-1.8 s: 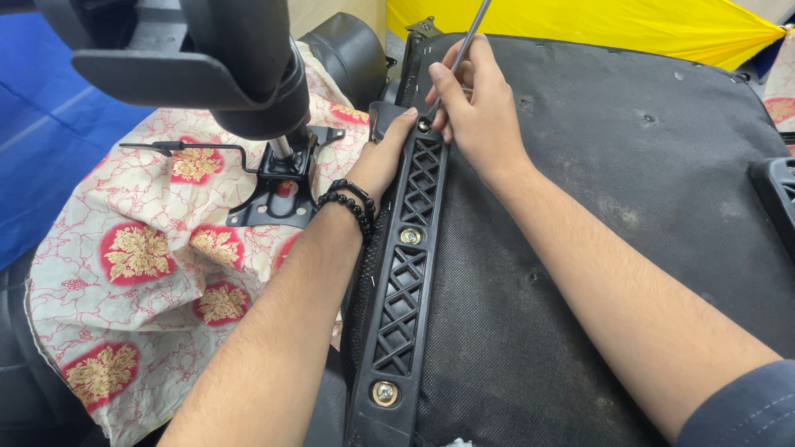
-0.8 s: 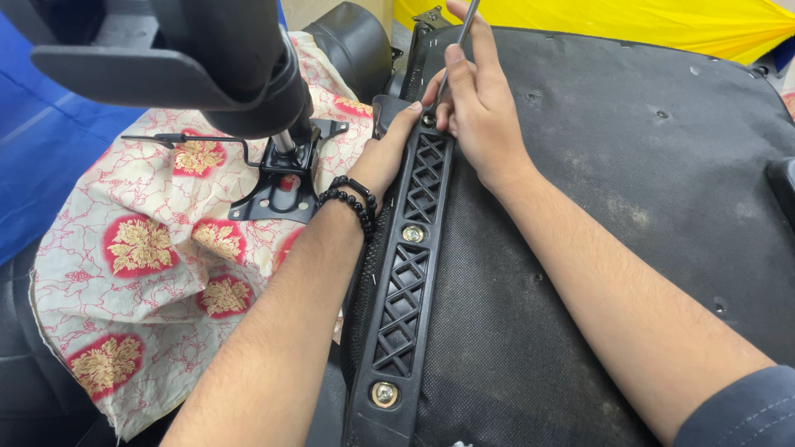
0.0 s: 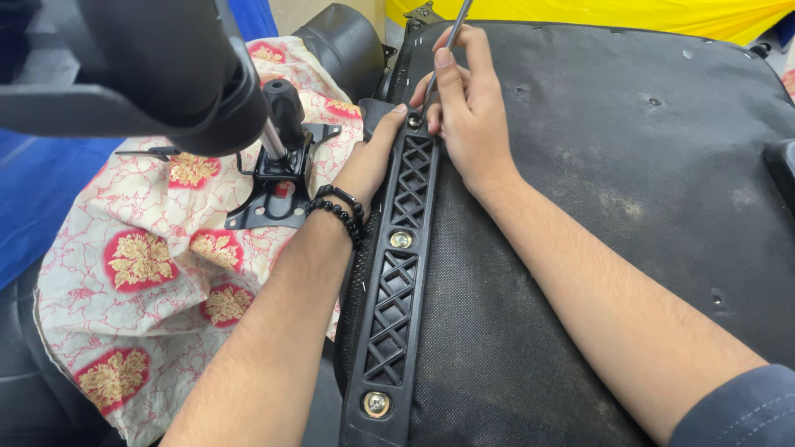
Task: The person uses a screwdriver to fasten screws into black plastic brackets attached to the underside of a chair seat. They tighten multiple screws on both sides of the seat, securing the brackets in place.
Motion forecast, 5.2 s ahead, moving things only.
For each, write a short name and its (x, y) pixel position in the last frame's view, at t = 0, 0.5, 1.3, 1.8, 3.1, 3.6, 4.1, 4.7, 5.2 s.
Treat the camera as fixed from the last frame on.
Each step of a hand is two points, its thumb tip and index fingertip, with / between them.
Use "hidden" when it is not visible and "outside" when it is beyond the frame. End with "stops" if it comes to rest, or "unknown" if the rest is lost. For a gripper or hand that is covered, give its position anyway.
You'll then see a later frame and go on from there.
long metal screwdriver: (452, 37) (453, 44) (452, 52) (450, 49) (440, 56) (442, 52) (450, 49) (443, 40) (444, 46)
left hand: (401, 109)/(416, 147) (401, 111)/(416, 148) (412, 125)/(420, 148) (410, 116)/(423, 142) (400, 111)/(373, 146) (404, 113)/(379, 149) (420, 108)/(406, 99) (427, 102)/(418, 91) (420, 102)/(417, 90)
right hand: (446, 53)/(437, 51) (445, 55)/(437, 52) (451, 52)/(441, 52) (447, 56)/(439, 48) (446, 48)/(436, 56) (429, 54)/(441, 59) stops

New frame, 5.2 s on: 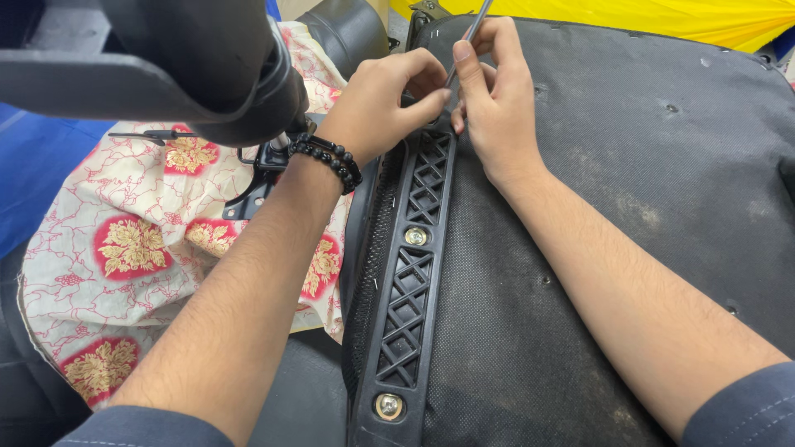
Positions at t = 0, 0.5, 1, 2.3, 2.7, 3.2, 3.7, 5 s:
left hand: (443, 92)/(439, 80) (450, 91)/(445, 77) (414, 92)/(422, 76) (452, 79)/(446, 69) (455, 79)/(447, 70) (458, 79)/(443, 75) (458, 72)/(441, 69) (445, 88)/(434, 77)
right hand: (460, 47)/(464, 50) (464, 46)/(463, 45) (462, 44)/(464, 47) outside/(469, 5) outside (464, 10)/(462, 2) (465, 6)/(474, 23) (457, 33)/(447, 34)

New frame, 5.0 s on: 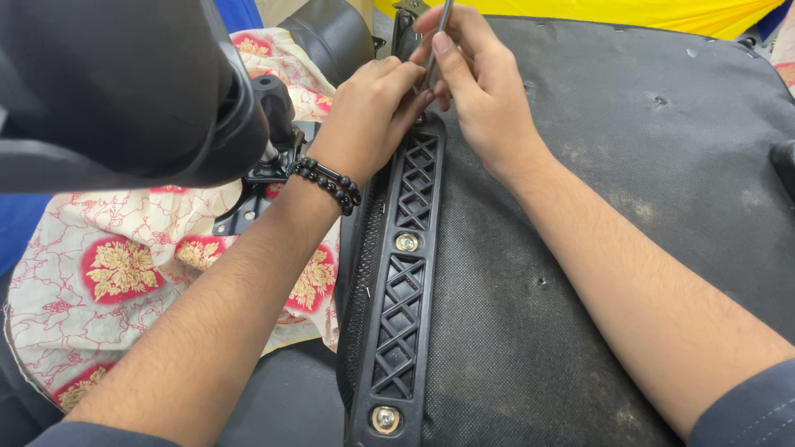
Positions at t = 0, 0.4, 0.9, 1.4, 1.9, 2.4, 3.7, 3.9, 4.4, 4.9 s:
long metal screwdriver: (440, 35) (438, 26) (444, 31) (455, 29) (467, 27) (458, 28) (445, 25) (458, 11) (457, 19) (450, 22)
left hand: (428, 94)/(417, 83) (432, 84)/(421, 82) (440, 89)/(421, 86) (439, 92)/(422, 88) (438, 87)/(430, 76) (442, 85)/(424, 75) (435, 92)/(421, 88) (427, 63)/(421, 58) (445, 72)/(431, 63) (446, 69)/(429, 61)
right hand: (434, 39)/(426, 39) (427, 38)/(433, 39) (444, 19)/(435, 20) (454, 31)/(447, 26) outside outside outside outside outside outside

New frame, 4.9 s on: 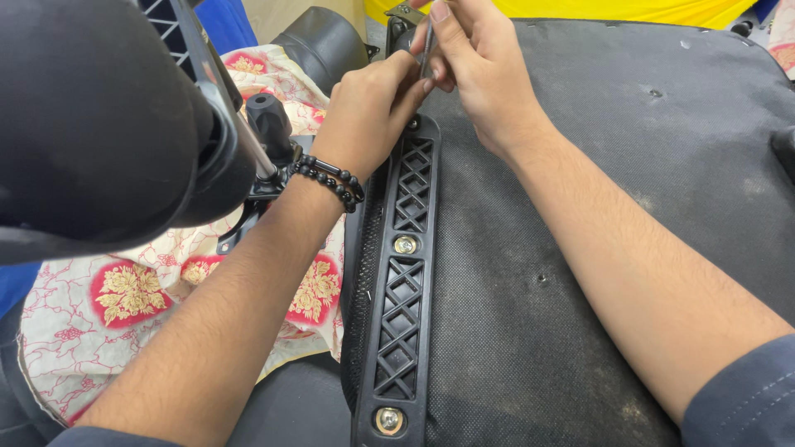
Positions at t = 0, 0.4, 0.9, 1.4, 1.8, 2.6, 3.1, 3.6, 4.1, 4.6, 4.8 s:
long metal screwdriver: (430, 37) (429, 38) (431, 39) (429, 38) (422, 31) (427, 24) (426, 15) (438, 16) (437, 17) (433, 12) (435, 10)
right hand: (438, 4)/(416, 12) (427, 15)/(423, 19) (429, 22)/(423, 22) (428, 21)/(419, 29) outside outside outside outside outside outside outside

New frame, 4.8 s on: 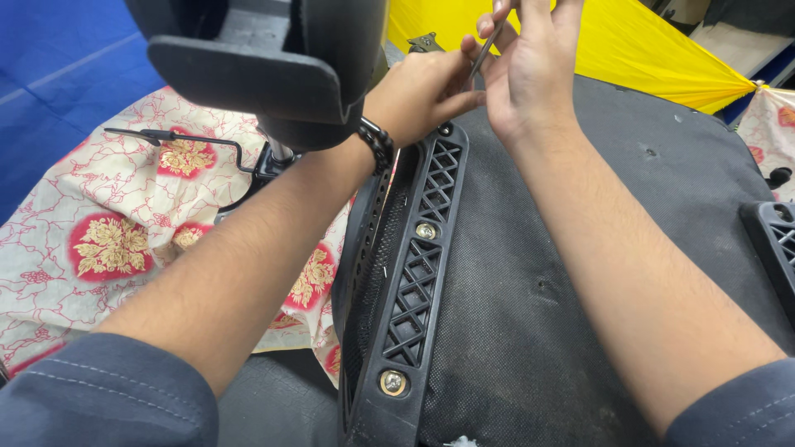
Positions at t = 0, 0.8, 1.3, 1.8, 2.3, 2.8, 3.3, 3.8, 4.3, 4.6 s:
long metal screwdriver: (491, 40) (499, 21) (519, 21) (505, 21) (508, 21) (520, 21) (515, 18) (500, 15) (501, 22) (508, 23)
left hand: (476, 92)/(463, 82) (478, 90)/(465, 87) (479, 88)/(468, 85) (481, 90)/(461, 84) (486, 87)/(472, 81) (492, 85)/(477, 81) (485, 85)/(473, 79) (475, 88)/(462, 85) (474, 94)/(465, 87) (473, 104)/(457, 95)

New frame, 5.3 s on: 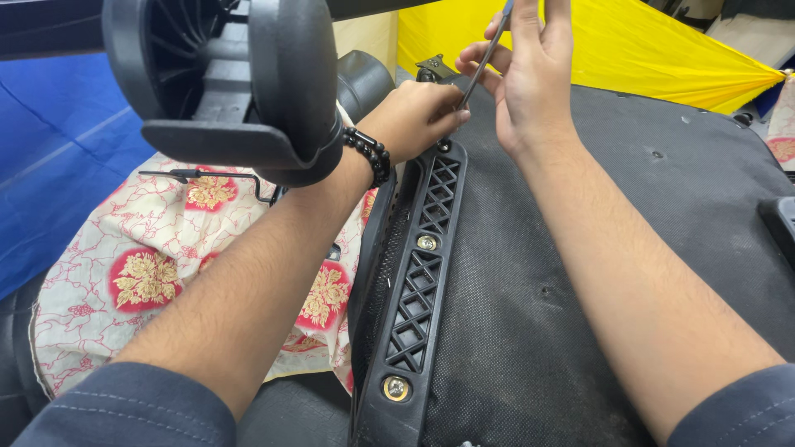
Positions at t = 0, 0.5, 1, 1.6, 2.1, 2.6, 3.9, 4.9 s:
left hand: (471, 115)/(454, 113) (472, 114)/(451, 116) (469, 119)/(456, 115) (465, 120)/(454, 109) (470, 108)/(460, 103) (470, 105)/(463, 101) (444, 140)/(444, 154) (440, 135)/(443, 153)
right hand: outside outside (536, 5)/outside (526, 2)/outside outside outside outside/(511, 1) outside/(502, 5)

